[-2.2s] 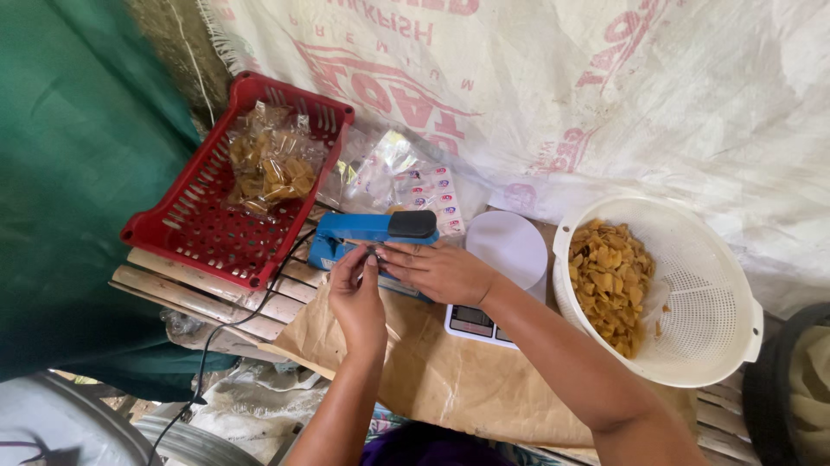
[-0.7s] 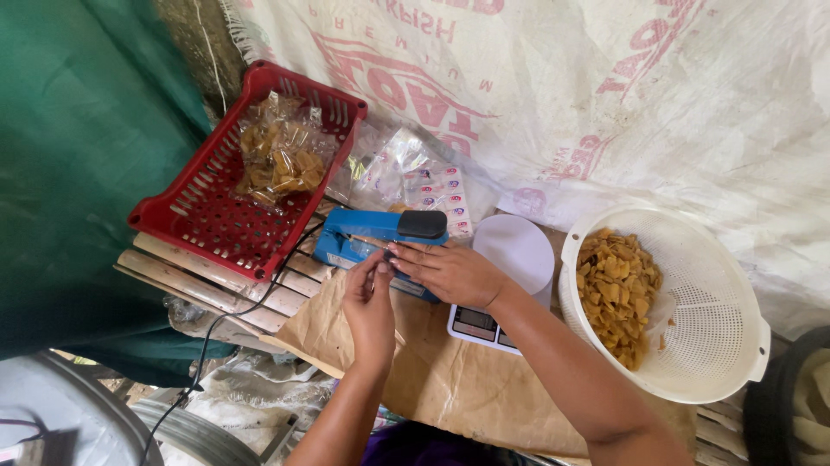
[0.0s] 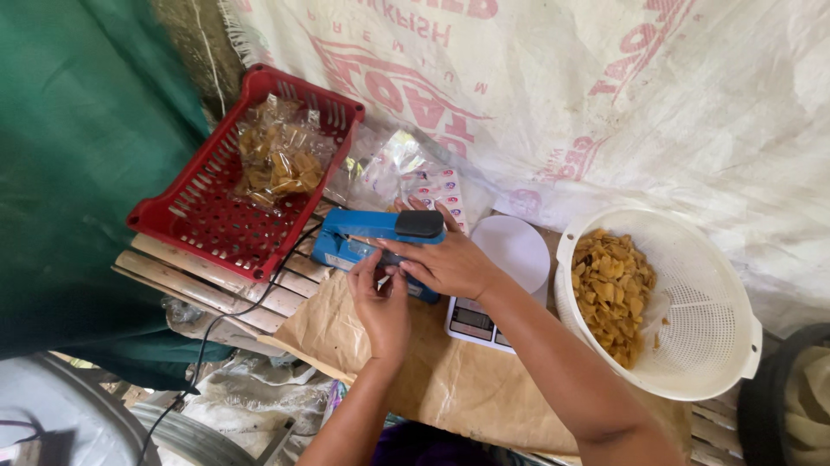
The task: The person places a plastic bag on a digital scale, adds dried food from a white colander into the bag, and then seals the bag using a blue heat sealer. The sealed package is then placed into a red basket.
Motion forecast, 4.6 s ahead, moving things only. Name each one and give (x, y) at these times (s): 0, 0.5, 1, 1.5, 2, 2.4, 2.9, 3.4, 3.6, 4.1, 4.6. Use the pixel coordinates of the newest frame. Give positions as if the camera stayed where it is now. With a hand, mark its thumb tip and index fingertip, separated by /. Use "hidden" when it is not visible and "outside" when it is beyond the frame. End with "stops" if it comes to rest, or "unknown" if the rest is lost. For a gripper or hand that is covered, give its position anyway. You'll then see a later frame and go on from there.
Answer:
clear bag filled with dried chips: (397, 243) (396, 245) (400, 238) (401, 222) (400, 220) (402, 219) (404, 221) (407, 223) (404, 223) (402, 243) (398, 224)
left hand: (400, 271)/(381, 251) (400, 273)/(370, 246) (404, 271)/(369, 248) (406, 271)/(369, 246) (408, 271)/(368, 244) (391, 270)/(369, 262) (401, 263)/(401, 265) (403, 266)/(390, 256) (405, 267)/(387, 254) (408, 263)/(386, 248) (406, 263)/(381, 250)
right hand: (405, 266)/(383, 240) (395, 259)/(367, 237) (432, 250)/(418, 211) (433, 263)/(421, 236) (433, 262)/(420, 237) (429, 254)/(418, 231) (426, 251)/(415, 229) (435, 266)/(427, 243) (435, 265)/(425, 242) (426, 251)/(411, 226) (426, 264)/(415, 237)

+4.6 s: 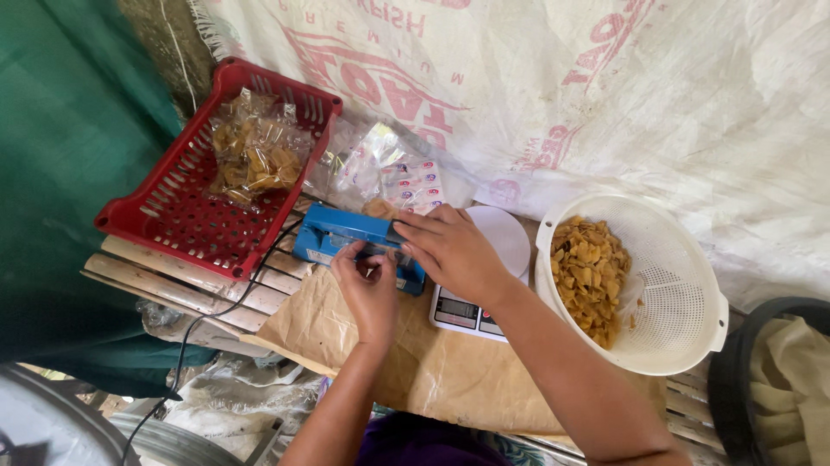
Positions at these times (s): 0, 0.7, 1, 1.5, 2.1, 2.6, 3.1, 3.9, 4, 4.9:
left hand: (389, 253)/(364, 241) (389, 257)/(362, 244) (391, 261)/(379, 248) (381, 254)/(360, 239) (385, 253)/(358, 241) (385, 255)/(357, 241) (375, 260)/(377, 260) (382, 256)/(388, 263) stops

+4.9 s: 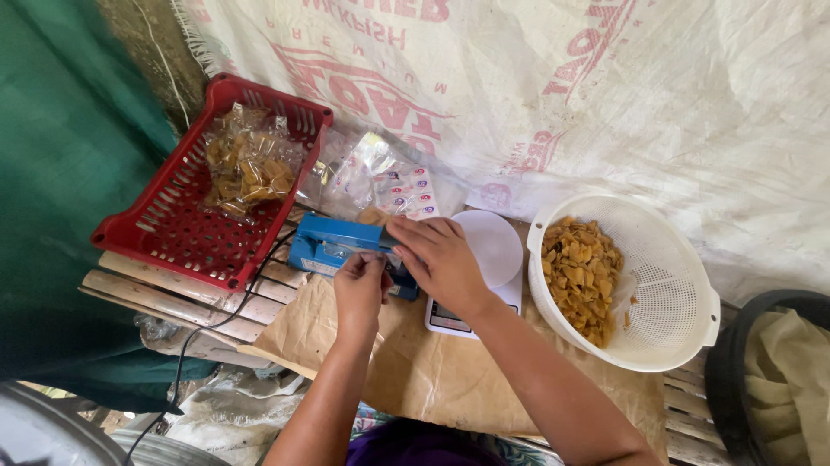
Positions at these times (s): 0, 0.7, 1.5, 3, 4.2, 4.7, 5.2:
clear bag filled with dried chips: (372, 223) (497, 301) (461, 311) (245, 223) (256, 212) stops
small clear plastic bag: hidden hidden hidden hidden (433, 241) (494, 264) (501, 293)
left hand: (379, 255)/(384, 262) (495, 270)/(495, 264) (457, 308)/(461, 298) (234, 214)/(243, 210) (400, 286)/(404, 277) (461, 283)/(452, 254) (466, 292)/(476, 285)
right hand: (398, 252)/(391, 224) (511, 300)/(501, 279) (473, 311)/(459, 297) (405, 349)/(396, 314) (436, 248)/(436, 243) (529, 237)/(522, 241) (540, 262)/(535, 264)

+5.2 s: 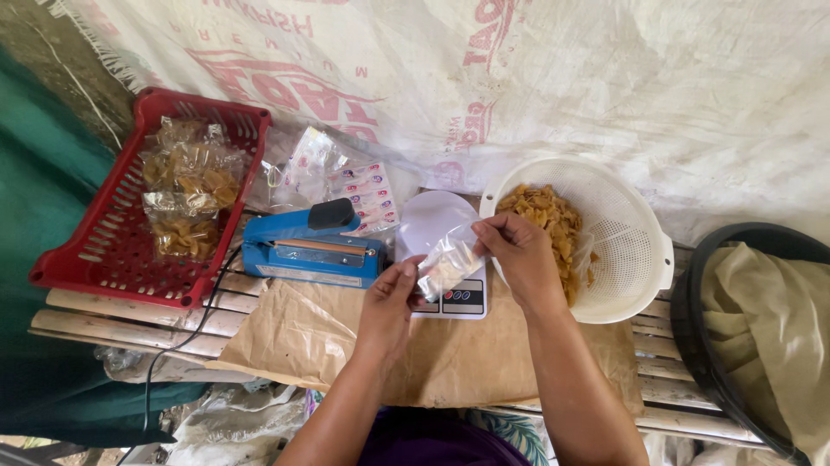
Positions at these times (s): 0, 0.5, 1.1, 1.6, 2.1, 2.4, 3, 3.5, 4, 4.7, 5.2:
small clear plastic bag: (447, 265) (441, 251) (438, 271) (470, 274) (474, 258) (473, 249) (481, 253) (479, 238) (479, 242) (478, 242) (482, 248)
left hand: (413, 270)/(423, 262) (427, 276)/(426, 283) (441, 295)/(432, 301) (446, 284)/(456, 277) (469, 255)/(474, 237) (474, 258)/(478, 233) (482, 259)/(486, 229) (476, 240)/(483, 213) (473, 245)/(478, 219) (472, 247)/(478, 221) (473, 254)/(479, 229)
right hand: (479, 227)/(475, 230) (422, 283)/(437, 263) (447, 286)/(449, 273) (488, 279)/(478, 265) (543, 247)/(557, 244) (555, 234)/(557, 228) (503, 246)/(496, 233) (530, 219)/(542, 215) (513, 269)/(500, 234) (578, 210)/(571, 203) (564, 227)/(565, 216)

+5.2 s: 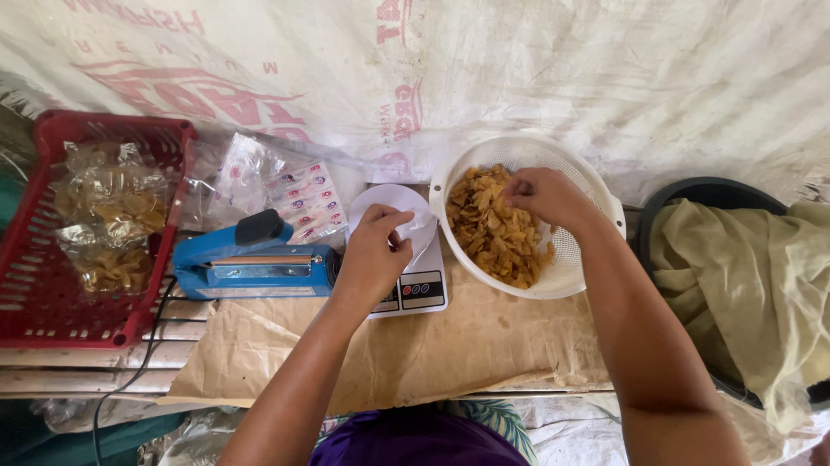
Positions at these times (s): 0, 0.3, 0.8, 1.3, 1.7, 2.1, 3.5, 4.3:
right hand: (502, 203)/(503, 192) (485, 197)/(483, 189) (433, 229)/(423, 217) (495, 207)/(502, 200) (505, 199)/(502, 191) (487, 255)/(465, 225) (506, 218)/(505, 208) (504, 235)/(501, 222)

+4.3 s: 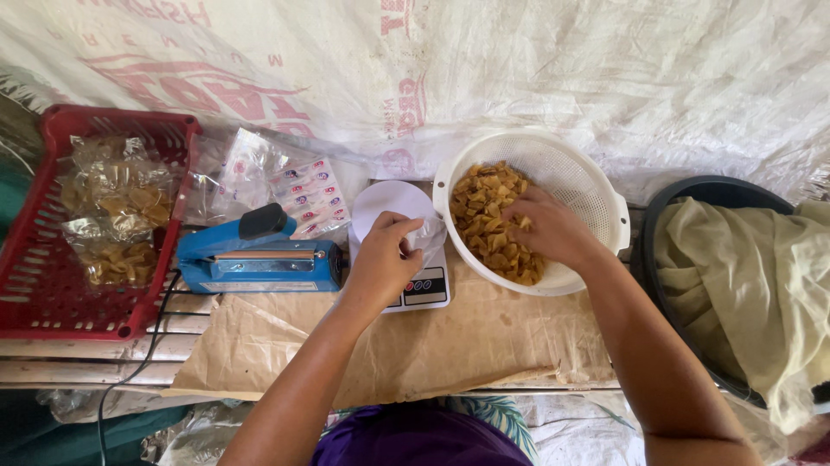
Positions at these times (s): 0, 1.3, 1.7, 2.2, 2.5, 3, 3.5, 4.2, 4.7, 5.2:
left hand: (419, 254)/(422, 224) (415, 249)/(419, 219) (424, 249)/(428, 217) (416, 250)/(419, 219) (420, 252)/(424, 220) (419, 252)/(422, 220) (418, 252)/(421, 222) (413, 238)/(415, 211) (415, 242)/(417, 214) (408, 238)/(407, 208)
right hand: (509, 233)/(506, 220) (488, 232)/(492, 225) (445, 230)/(441, 212) (496, 225)/(492, 217) (495, 217)/(493, 211) (495, 203)/(489, 194) (495, 191)/(493, 180) (483, 230)/(475, 221) (489, 224)/(492, 220) (463, 203)/(461, 196)

